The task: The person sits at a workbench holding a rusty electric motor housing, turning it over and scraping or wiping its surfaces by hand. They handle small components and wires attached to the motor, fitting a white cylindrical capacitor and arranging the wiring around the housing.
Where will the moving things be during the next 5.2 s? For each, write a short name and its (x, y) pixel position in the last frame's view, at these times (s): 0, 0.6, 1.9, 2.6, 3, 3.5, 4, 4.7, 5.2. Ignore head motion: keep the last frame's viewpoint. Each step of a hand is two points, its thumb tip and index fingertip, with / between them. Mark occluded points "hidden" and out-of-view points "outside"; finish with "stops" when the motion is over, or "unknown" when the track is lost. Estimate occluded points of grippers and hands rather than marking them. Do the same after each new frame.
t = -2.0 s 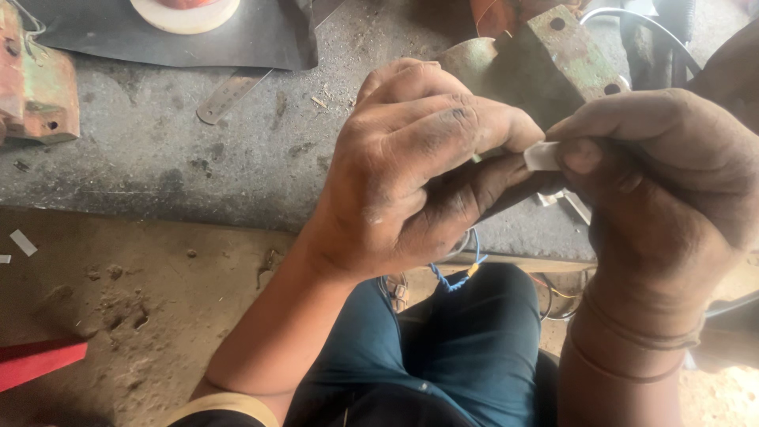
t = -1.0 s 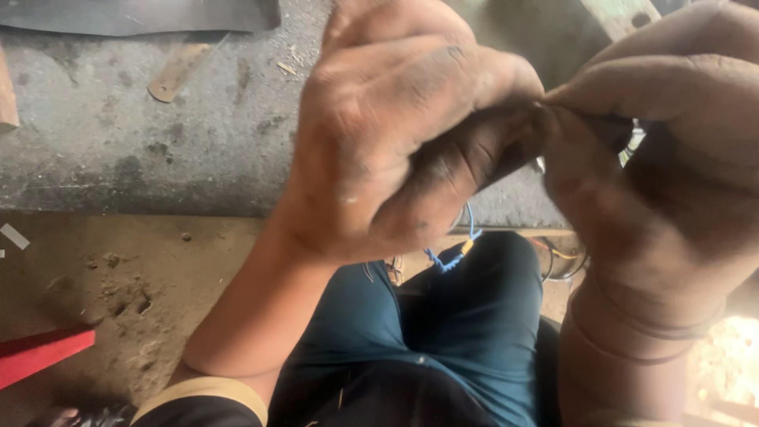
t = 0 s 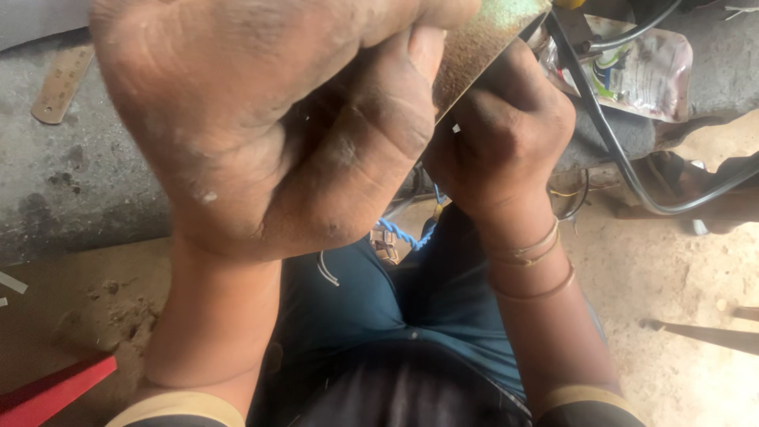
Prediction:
rusty green finned motor housing: (480, 47) (475, 17) (471, 40) (468, 12) (434, 30) (465, 9) outside outside outside
small white insulation strip: hidden hidden hidden hidden hidden hidden (586, 95) (522, 90) (511, 88)
left hand: (332, 74)/(370, 38) (302, 17)/outside (305, 59)/(338, 43) (295, 29)/(329, 2) (257, 13)/outside (303, 21)/(344, 17) (456, 23)/(471, 15) (487, 94)/(504, 61) (477, 68)/(479, 71)
right hand: (430, 88)/(442, 93) (436, 82)/(443, 61) (486, 100)/(489, 102) (557, 79)/(564, 77) (513, 87)/(522, 89) (551, 76)/(544, 76) (604, 110)/(611, 100) (575, 134)/(553, 72) (480, 111)/(507, 51)

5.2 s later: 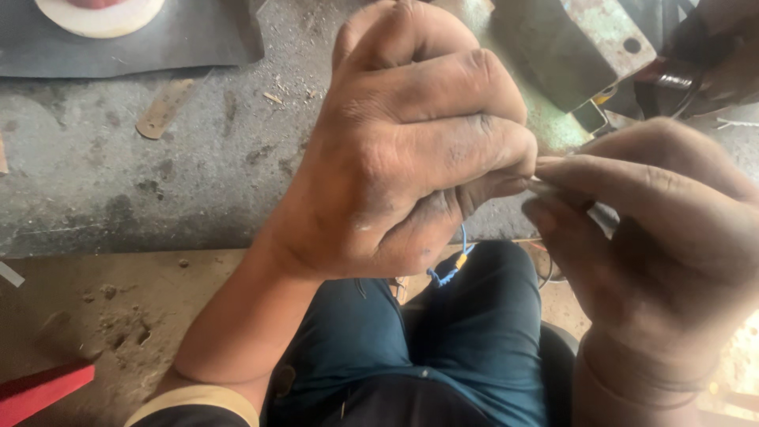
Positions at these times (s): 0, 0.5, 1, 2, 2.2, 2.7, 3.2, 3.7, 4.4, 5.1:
rusty green finned motor housing: (551, 65) (551, 65) (570, 129) (574, 135) (574, 129) (576, 124) (582, 124) (594, 127) (549, 145) (543, 146)
small white insulation strip: (551, 190) (550, 207) hidden hidden hidden hidden hidden hidden hidden hidden
left hand: (529, 174)/(532, 178) (511, 176)/(512, 165) (518, 152)/(513, 168) (515, 163)/(527, 161) (517, 155)/(533, 159) (513, 147)/(535, 159) (517, 153)/(535, 160) (529, 149)/(533, 153) (520, 137)/(496, 149) (526, 133)/(503, 147)
right hand: (519, 199)/(547, 158) (553, 210)/(568, 206) (501, 158)/(518, 184) (479, 142)/(519, 139) (493, 146)/(508, 128) (501, 147)/(513, 132) (562, 199)/(548, 184) (567, 175)/(567, 204) (536, 164)/(543, 186) (529, 151)/(538, 183)

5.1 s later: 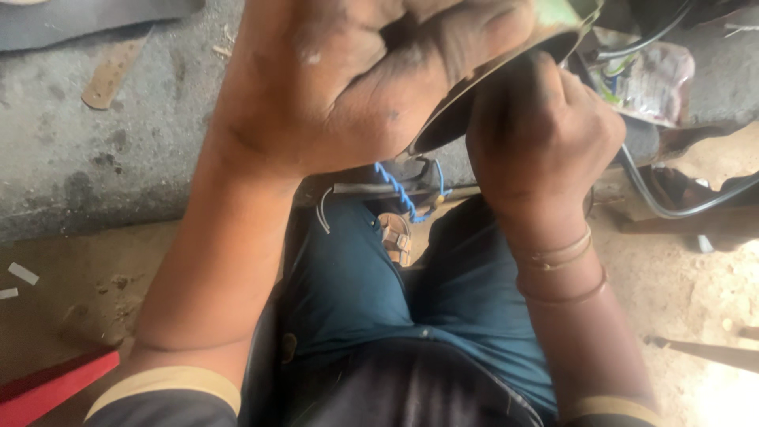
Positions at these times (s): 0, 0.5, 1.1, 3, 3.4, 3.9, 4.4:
rusty green finned motor housing: (510, 47) (488, 41) (439, 30) hidden (404, 83) stops
small white insulation strip: hidden hidden hidden (510, 122) (547, 286) (535, 345) (478, 238)
left hand: (482, 25)/(461, 51) (446, 39)/(457, 53) outside unknown
right hand: (510, 74)/(521, 109) (509, 63)/(534, 43) (501, 54)/(512, 57) (531, 147)/(540, 154) (548, 283)/(573, 283) (529, 362)/(538, 316) (486, 242)/(498, 228)

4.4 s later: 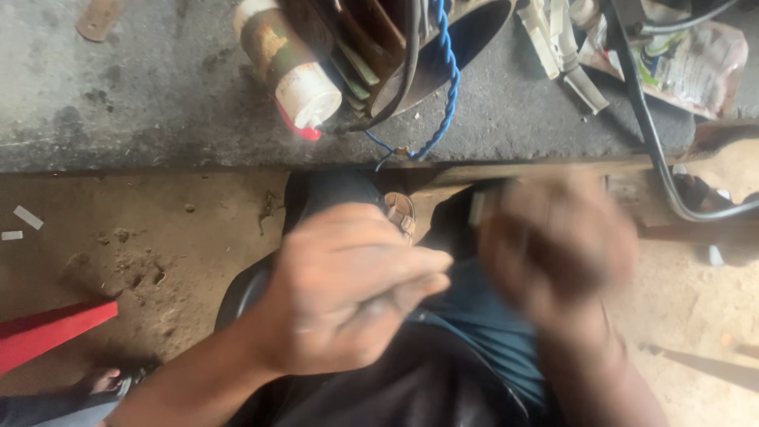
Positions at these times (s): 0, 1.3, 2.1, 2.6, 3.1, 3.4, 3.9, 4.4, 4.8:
rusty green finned motor housing: (403, 42) (351, 43) (351, 55) (369, 27) (378, 14) (373, 9) (375, 6) (381, 13) (377, 21)
white cylindrical capacitor: (288, 65) (270, 78) (262, 109) stops
left hand: (435, 282)/(437, 259) (304, 145)/(277, 106) (304, 159)/(276, 108) (297, 173)/(269, 108) (297, 173)/(273, 97) (301, 166)/(281, 106) (299, 166)/(281, 112) (305, 161)/(274, 95) (302, 163)/(269, 90)
right hand: (485, 215)/(500, 200) (364, 78)/(385, 76) (361, 82)/(374, 64) (353, 88)/(374, 52) (374, 96)/(377, 49) (384, 113)/(375, 72) (358, 81)/(397, 43) (344, 111)/(406, 46) (382, 94)/(402, 60)

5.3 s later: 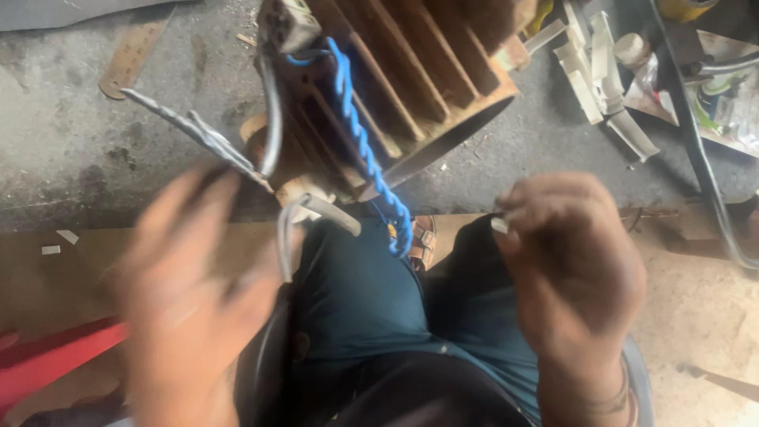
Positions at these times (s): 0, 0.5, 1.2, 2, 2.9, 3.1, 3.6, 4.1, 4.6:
rusty green finned motor housing: (397, 77) (397, 77) (397, 77) (407, 104) (433, 127) (438, 127) (427, 129) (422, 127) (439, 128)
small white insulation strip: (499, 224) (520, 371) (489, 393) hidden hidden hidden hidden hidden hidden
left hand: (308, 230)/(242, 170) (497, 395)/(520, 375) (453, 412)/outside (335, 229)/(238, 131) (323, 231)/(238, 130) (326, 227)/(237, 127) (322, 229)/(236, 136) (321, 228)/(238, 132) (330, 217)/(243, 121)
right hand: (500, 228)/(514, 224) (532, 364)/(533, 352) (490, 408)/(499, 367) (409, 139)/(417, 113) (426, 135)/(440, 116) (435, 125)/(442, 125) (420, 145)/(422, 110) (419, 157)/(424, 116) (424, 152)/(448, 110)

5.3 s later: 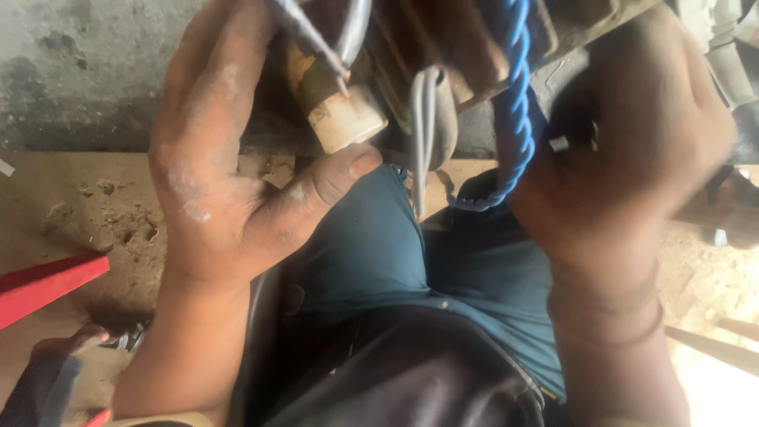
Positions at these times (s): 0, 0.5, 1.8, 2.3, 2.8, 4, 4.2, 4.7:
rusty green finned motor housing: (474, 42) (478, 18) outside outside outside (490, 3) (486, 17) (496, 7)
small white insulation strip: hidden hidden (728, 20) (647, 304) hidden hidden hidden hidden
left hand: (370, 157)/(264, 15) (364, 152)/(274, 20) (334, 210)/(217, 106) (651, 325)/(653, 312) (545, 346)/(562, 358) (402, 174)/outside (396, 171)/outside (407, 164)/outside
right hand: (519, 84)/(566, 50) (536, 70)/(540, 80) (729, 62)/(736, 55) (636, 307)/(662, 273) (574, 366)/(591, 335) (470, 29)/outside (467, 39)/outside (459, 38)/(482, 1)

